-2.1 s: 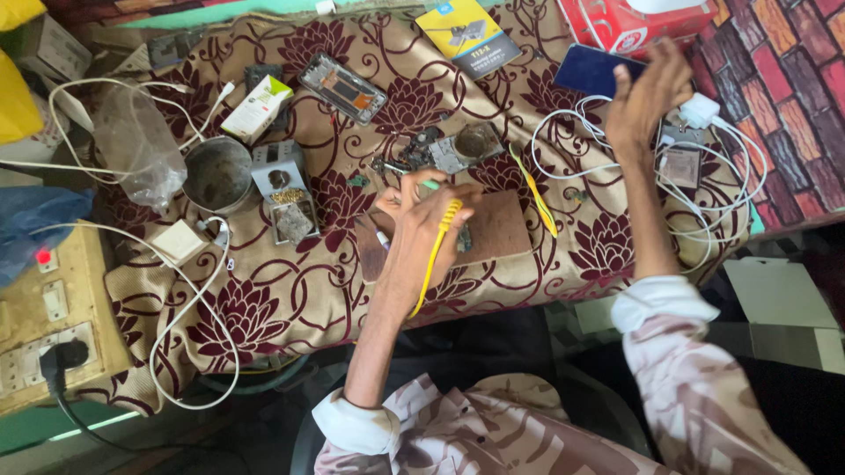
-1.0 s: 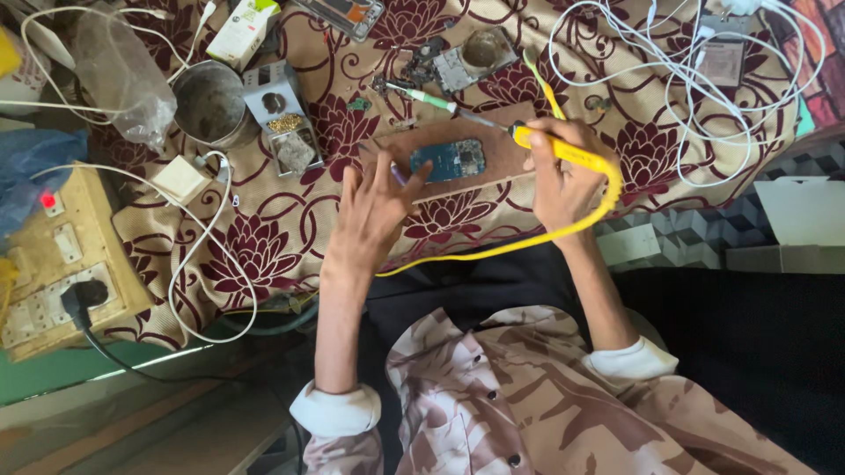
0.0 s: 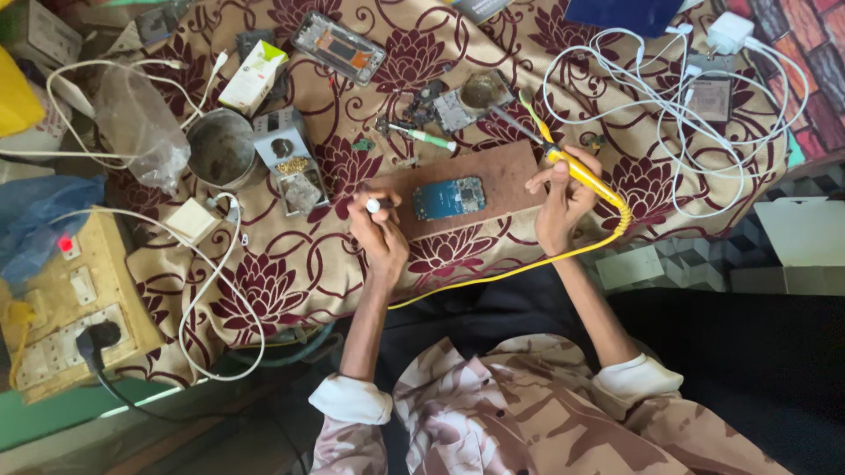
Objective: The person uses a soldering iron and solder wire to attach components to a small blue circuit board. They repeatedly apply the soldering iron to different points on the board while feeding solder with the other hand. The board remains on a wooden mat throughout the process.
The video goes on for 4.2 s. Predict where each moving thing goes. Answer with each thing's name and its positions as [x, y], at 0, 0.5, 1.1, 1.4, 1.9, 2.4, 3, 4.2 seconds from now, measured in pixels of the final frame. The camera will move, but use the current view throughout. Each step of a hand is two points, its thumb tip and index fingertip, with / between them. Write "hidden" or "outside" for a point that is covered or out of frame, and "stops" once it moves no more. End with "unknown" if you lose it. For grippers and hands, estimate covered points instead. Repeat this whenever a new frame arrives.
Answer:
yellow soldering iron: [561, 158] [537, 114] [544, 94] [540, 122] [552, 183] [577, 201] [570, 195] [564, 190]
purple screwdriver with white cap: [382, 206] [381, 207] [375, 201] [372, 203] [386, 218] [385, 222] [377, 212] [386, 232]
left hand: [376, 204]/[380, 193] [389, 203]/[384, 195] [380, 197]/[381, 190] [374, 203]/[382, 191] [390, 222]/[388, 205] [393, 223]/[389, 209] [383, 209]/[383, 202] [392, 232]/[389, 221]
right hand: [562, 159]/[566, 144] [529, 113]/[534, 104] [525, 87]/[529, 89] [539, 113]/[537, 101] [547, 187]/[556, 169] [590, 191]/[579, 186] [587, 185]/[572, 185] [579, 175]/[572, 172]

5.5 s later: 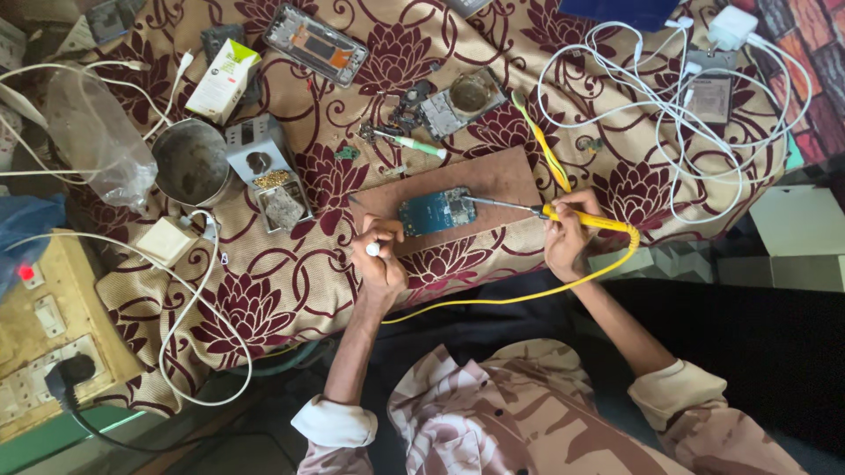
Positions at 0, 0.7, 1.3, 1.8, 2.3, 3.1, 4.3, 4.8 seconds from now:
yellow soldering iron: [556, 212] [566, 179] [565, 196] [559, 193] [564, 199] [567, 198] [538, 194] [531, 186]
right hand: [564, 201]/[562, 197] [586, 187]/[577, 172] [593, 182]/[586, 179] [590, 182]/[574, 180] [597, 186]/[587, 185] [596, 187]/[587, 188] [544, 181]/[550, 188] [503, 181]/[522, 188]

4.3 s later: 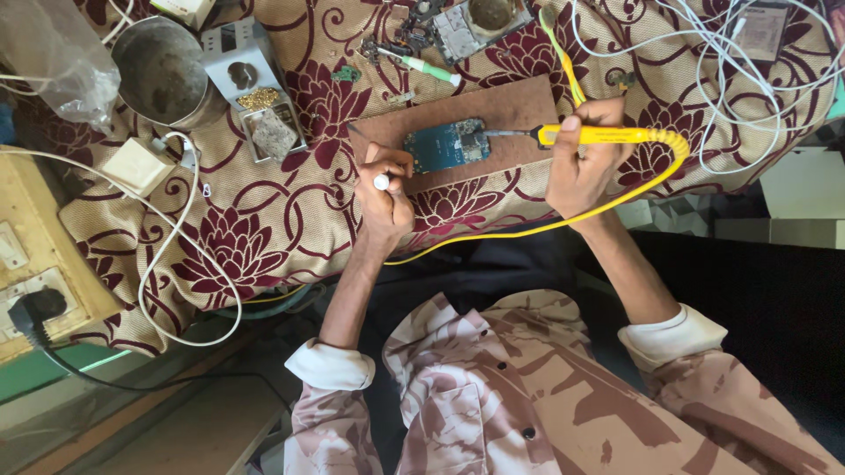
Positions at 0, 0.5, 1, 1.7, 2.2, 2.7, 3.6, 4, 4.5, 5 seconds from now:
yellow soldering iron: [557, 135] [553, 123] [574, 144] [594, 146] [586, 148] [580, 144] [556, 153] [560, 124] [580, 11] outside
right hand: [566, 119]/[570, 128] [522, 116]/[541, 126] [579, 132]/[586, 135] [617, 132]/[624, 121] [603, 131]/[609, 134] [595, 126]/[604, 131] [531, 143]/[548, 142] [534, 114]/[548, 114] outside/[579, 6] outside

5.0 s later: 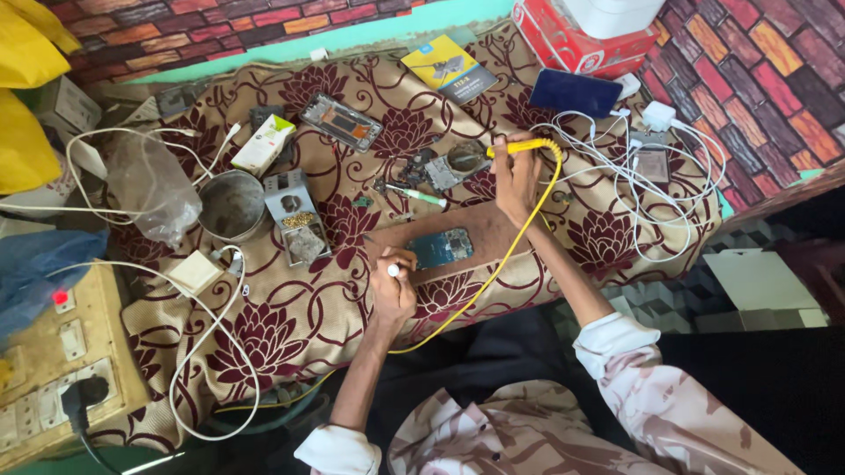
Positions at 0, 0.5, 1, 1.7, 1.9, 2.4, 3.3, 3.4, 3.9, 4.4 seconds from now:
yellow soldering iron: [502, 149] [496, 148] [520, 182] [543, 242] stops
right hand: [495, 138]/[500, 139] [481, 137]/[489, 142] [512, 173]/[516, 160] [556, 218]/[544, 219] [555, 224]/[545, 223] [550, 227]/[539, 226] [551, 230]/[543, 236] [558, 232]/[549, 234] [561, 233]/[550, 234] [552, 235]/[545, 237]

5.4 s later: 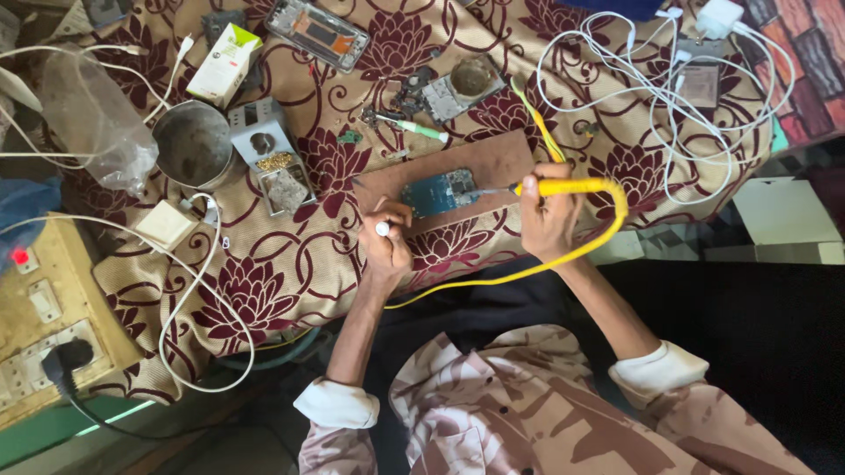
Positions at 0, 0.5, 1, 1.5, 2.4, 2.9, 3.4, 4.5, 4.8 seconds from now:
yellow soldering iron: [533, 187] [527, 149] [522, 156] [505, 149] [538, 181] [536, 183] [536, 180] [521, 170] [520, 168]
purple screwdriver with white cap: [389, 226] [390, 215] [376, 189] [407, 207] [391, 185] [390, 186] [388, 189] [395, 193] [394, 193]
left hand: [398, 228]/[394, 217] [397, 215]/[396, 207] [376, 183]/[385, 184] [411, 209]/[417, 206] [391, 183]/[398, 180] [390, 184]/[397, 181] [391, 186]/[396, 183] [397, 192]/[401, 186] [396, 191]/[402, 187]
right hand: [529, 180]/[532, 179] [516, 143]/[520, 138] [512, 152]/[517, 142] [497, 143]/[500, 143] [541, 174]/[538, 176] [537, 176]/[535, 179] [540, 172]/[537, 174] [520, 160]/[524, 162] [520, 157]/[526, 160]

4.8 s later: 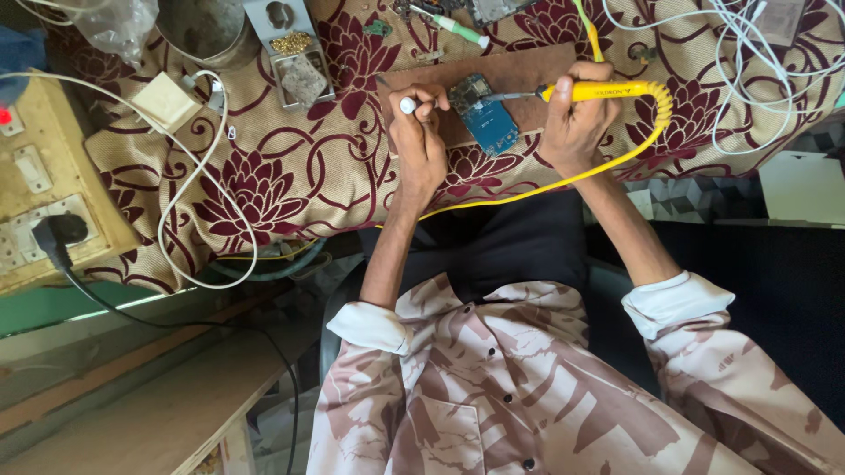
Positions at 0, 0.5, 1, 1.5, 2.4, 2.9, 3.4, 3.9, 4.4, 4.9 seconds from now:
yellow soldering iron: [558, 92] [552, 87] [552, 82] [558, 92] [552, 108] [551, 116] [574, 119] [578, 118] [570, 124] [565, 130]
purple screwdriver with white cap: [417, 104] [417, 108] [430, 112] [416, 112] [430, 95] [425, 89] [412, 99] [419, 111] [413, 120] [422, 123]
left hand: [419, 103]/[426, 98] [423, 104]/[426, 101] [433, 102]/[435, 102] [420, 107]/[426, 105] [431, 85]/[436, 90] [422, 78]/[433, 81] [414, 91]/[422, 92] [422, 110]/[427, 104] [420, 115]/[424, 112] [426, 122]/[429, 113]
right hand: [561, 79]/[565, 85] [549, 75]/[553, 82] [549, 63]/[550, 74] [562, 75]/[562, 76] [561, 90]/[559, 98] [558, 103]/[553, 115] [592, 107]/[583, 105] [603, 107]/[592, 103] [591, 115]/[577, 115] [578, 120]/[570, 122]

